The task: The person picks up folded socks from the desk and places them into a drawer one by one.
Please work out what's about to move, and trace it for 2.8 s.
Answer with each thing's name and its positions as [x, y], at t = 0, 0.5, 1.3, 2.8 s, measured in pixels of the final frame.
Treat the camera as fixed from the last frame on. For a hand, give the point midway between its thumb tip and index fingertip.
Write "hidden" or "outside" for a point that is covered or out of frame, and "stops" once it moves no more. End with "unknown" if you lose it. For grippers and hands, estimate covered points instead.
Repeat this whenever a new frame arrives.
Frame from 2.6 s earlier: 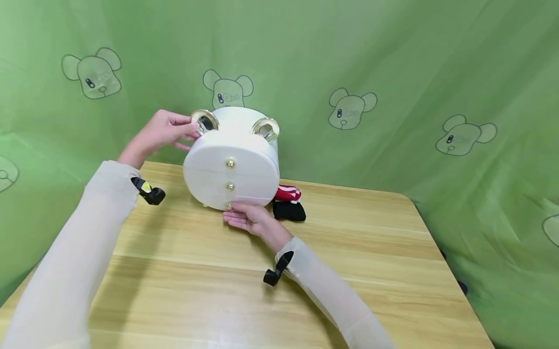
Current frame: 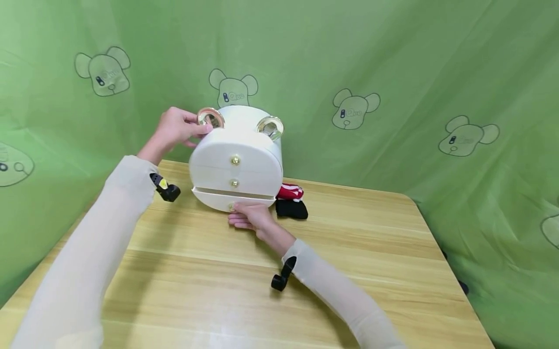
white drawer with gold knob: [232, 204] [231, 208] [229, 223] [226, 234]
right hand: [246, 205] [246, 210] [243, 227] [236, 249]

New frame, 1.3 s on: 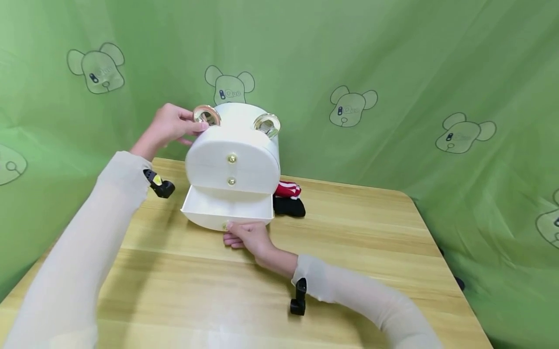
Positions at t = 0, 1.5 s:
white drawer with gold knob: [226, 222] [223, 233]
right hand: [241, 226] [233, 248]

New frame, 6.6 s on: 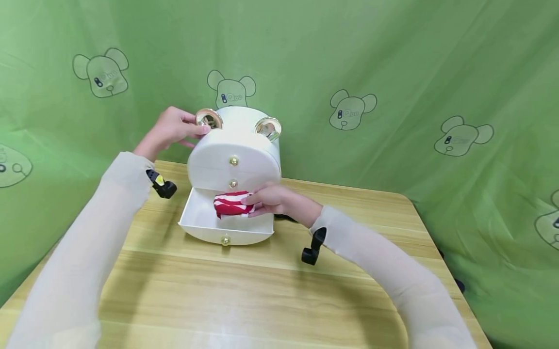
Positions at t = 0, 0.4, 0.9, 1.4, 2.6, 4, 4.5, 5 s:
red and white folded socks: [233, 205] [222, 210] [218, 212] [219, 214] [221, 216] stops
right hand: [257, 203] [246, 207] [241, 210] [244, 212] [249, 213] [311, 197] [308, 206] [309, 210]

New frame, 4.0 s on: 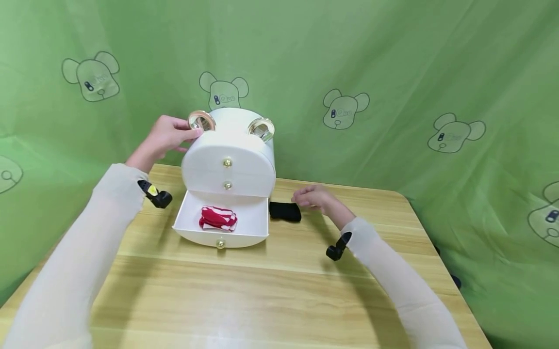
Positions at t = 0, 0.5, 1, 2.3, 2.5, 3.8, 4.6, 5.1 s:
black folded socks: [285, 211] [284, 212] [283, 212] [285, 204] [285, 200] [258, 202] [247, 210] [241, 215]
right hand: [307, 197] [304, 207] [305, 211] [306, 203] [307, 199] [282, 200] [272, 202] [269, 208]

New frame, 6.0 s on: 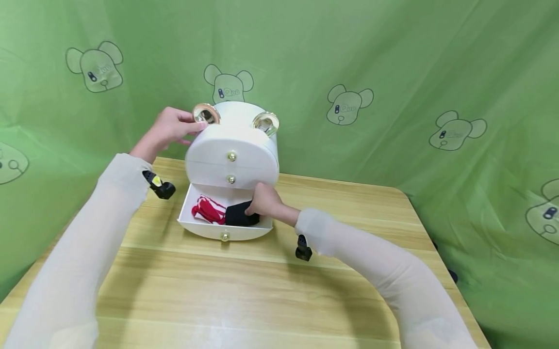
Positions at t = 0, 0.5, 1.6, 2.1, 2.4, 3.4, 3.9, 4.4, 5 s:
white drawer with gold knob: [225, 233] [225, 233] [225, 233] [225, 233] [225, 233] [225, 232] [226, 226] [228, 217] [229, 208]
right hand: [264, 211] [264, 211] [279, 217] [260, 239] [247, 247] [240, 235] [241, 230] [242, 219] [244, 210]

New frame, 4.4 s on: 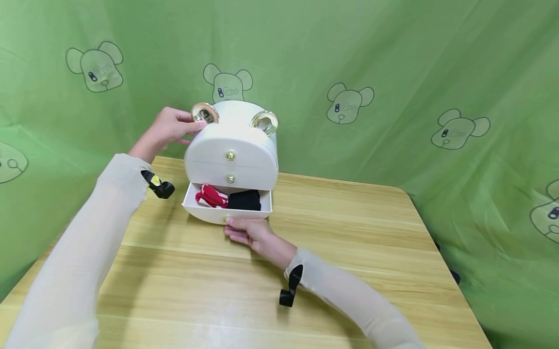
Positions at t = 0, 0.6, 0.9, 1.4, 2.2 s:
white drawer with gold knob: [227, 216] [228, 207] [228, 204] [228, 202] [229, 195]
right hand: [242, 219] [243, 209] [244, 205] [242, 205] [243, 198]

